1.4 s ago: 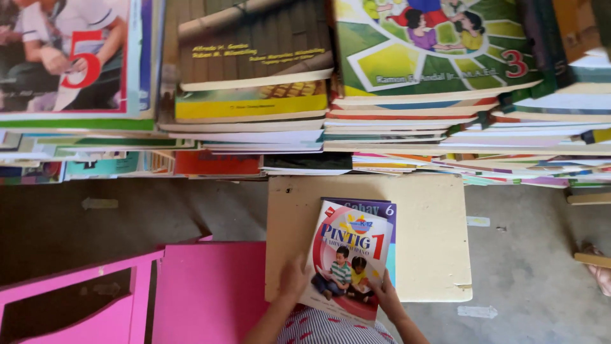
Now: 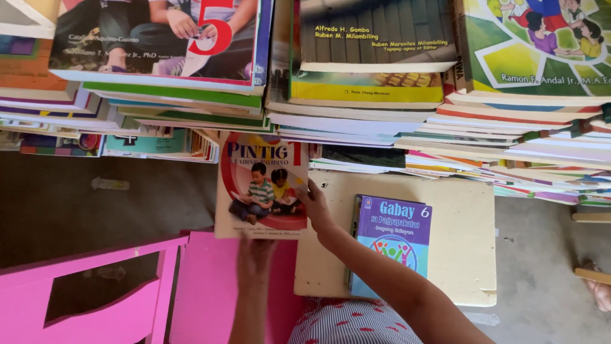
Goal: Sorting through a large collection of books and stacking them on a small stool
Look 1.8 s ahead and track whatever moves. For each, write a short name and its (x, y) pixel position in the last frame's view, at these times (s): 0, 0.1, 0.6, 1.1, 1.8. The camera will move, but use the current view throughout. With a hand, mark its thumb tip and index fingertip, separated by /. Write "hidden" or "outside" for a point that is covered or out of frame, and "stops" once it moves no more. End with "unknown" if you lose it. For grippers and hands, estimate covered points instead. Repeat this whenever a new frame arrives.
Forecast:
Pintig 1 white and red textbook: (263, 182) (262, 182) (257, 165) (250, 158) (254, 157)
Gabay 6 purple and blue textbook: (391, 243) (391, 243) (386, 251) (385, 252) (343, 267)
left hand: (238, 233)/(247, 222) (258, 227)/(258, 218) (257, 176)/(260, 172) (254, 162)/(256, 160) (315, 298)/(308, 277)
right hand: (299, 192)/(301, 179) (298, 192)/(300, 181) (402, 253)/(417, 242) (408, 269)/(419, 264) (362, 280)/(371, 265)

